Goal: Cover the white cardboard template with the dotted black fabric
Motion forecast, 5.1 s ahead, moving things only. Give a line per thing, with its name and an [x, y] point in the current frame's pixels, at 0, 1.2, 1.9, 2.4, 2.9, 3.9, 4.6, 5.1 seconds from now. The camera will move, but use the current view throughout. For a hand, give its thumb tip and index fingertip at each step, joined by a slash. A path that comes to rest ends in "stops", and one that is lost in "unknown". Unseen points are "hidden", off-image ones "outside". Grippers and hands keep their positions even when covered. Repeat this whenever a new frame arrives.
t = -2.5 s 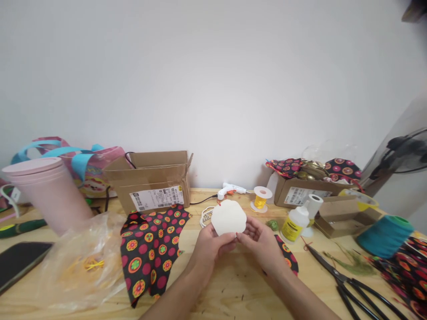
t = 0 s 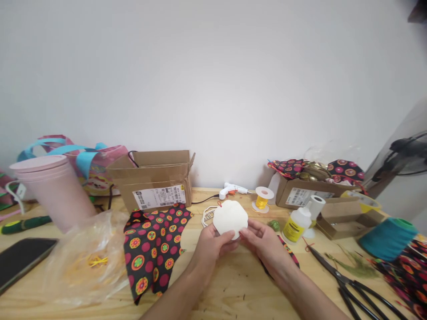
glue bottle with yellow label: [297, 224] [297, 224] [297, 224] [297, 224] [297, 224] [297, 224] [304, 212] [267, 210]
left hand: [238, 229]/[234, 219] [238, 229]/[234, 219] [231, 224]/[227, 212] [235, 226]/[229, 213] [239, 229]/[233, 218] [223, 221]/[223, 212] [228, 223]/[224, 213] [226, 226]/[221, 212]
right hand: [242, 228]/[236, 218] [238, 232]/[239, 231] [248, 222]/[248, 224] [242, 226]/[239, 232] [242, 229]/[242, 235] [304, 212]/[301, 216] [292, 211]/[298, 194] [266, 220]/[266, 204]

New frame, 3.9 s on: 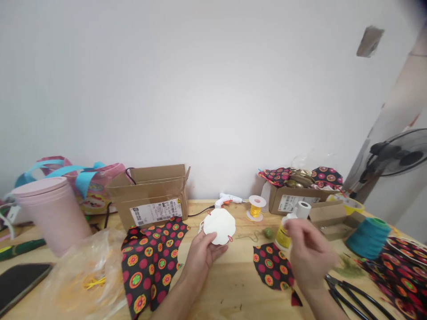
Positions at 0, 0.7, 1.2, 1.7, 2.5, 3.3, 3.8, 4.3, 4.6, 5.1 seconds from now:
white scalloped cardboard template with red loops: [220, 227] [222, 229] [222, 229] [228, 231] [234, 236] stops
glue bottle with yellow label: [285, 233] [290, 219] [260, 219] [278, 211] [269, 224] stops
left hand: [219, 233]/[218, 223] [223, 234]/[220, 225] [222, 237]/[217, 224] [227, 235]/[224, 226] [233, 240]/[233, 230] stops
right hand: [288, 219]/[287, 222] [280, 218]/[285, 202] [258, 228]/[257, 213] [286, 207]/[280, 205] [254, 227]/[256, 224] [251, 230]/[256, 227] [252, 229]/[258, 228] [248, 234]/[256, 234] stops

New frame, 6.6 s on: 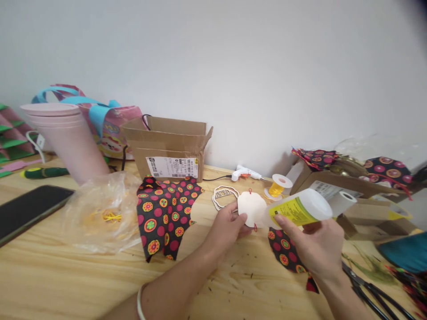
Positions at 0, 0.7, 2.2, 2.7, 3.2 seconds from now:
white scalloped cardboard template with red loops: [253, 209] [252, 208] [254, 200] [253, 196] [240, 193]
glue bottle with yellow label: [299, 210] [297, 212] [341, 196] [396, 226] [327, 209]
left hand: [252, 214]/[253, 203] [252, 213]/[253, 204] [256, 209]/[248, 194] [252, 204]/[244, 190] [236, 201]/[232, 190]
right hand: [276, 213]/[286, 212] [273, 216]/[283, 215] [342, 192]/[325, 173] [387, 215]/[363, 212] [325, 194]/[316, 211]

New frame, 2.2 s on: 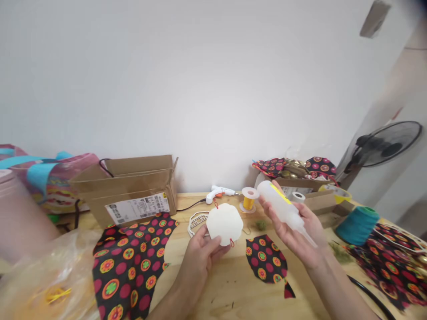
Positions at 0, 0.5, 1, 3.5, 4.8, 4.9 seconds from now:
white scalloped cardboard template with red loops: [224, 224] [223, 220] [213, 218] [232, 252] [229, 235] [229, 235]
glue bottle with yellow label: [282, 205] [320, 220] [282, 215] stops
left hand: [225, 233]/[220, 218] [222, 229]/[216, 215] [210, 229]/[206, 217] unknown
right hand: [287, 199]/[272, 185] [319, 210]/[305, 212] [283, 201]/[279, 218] [263, 235]/[262, 230] [242, 245]/[236, 224] [241, 244]/[236, 225]

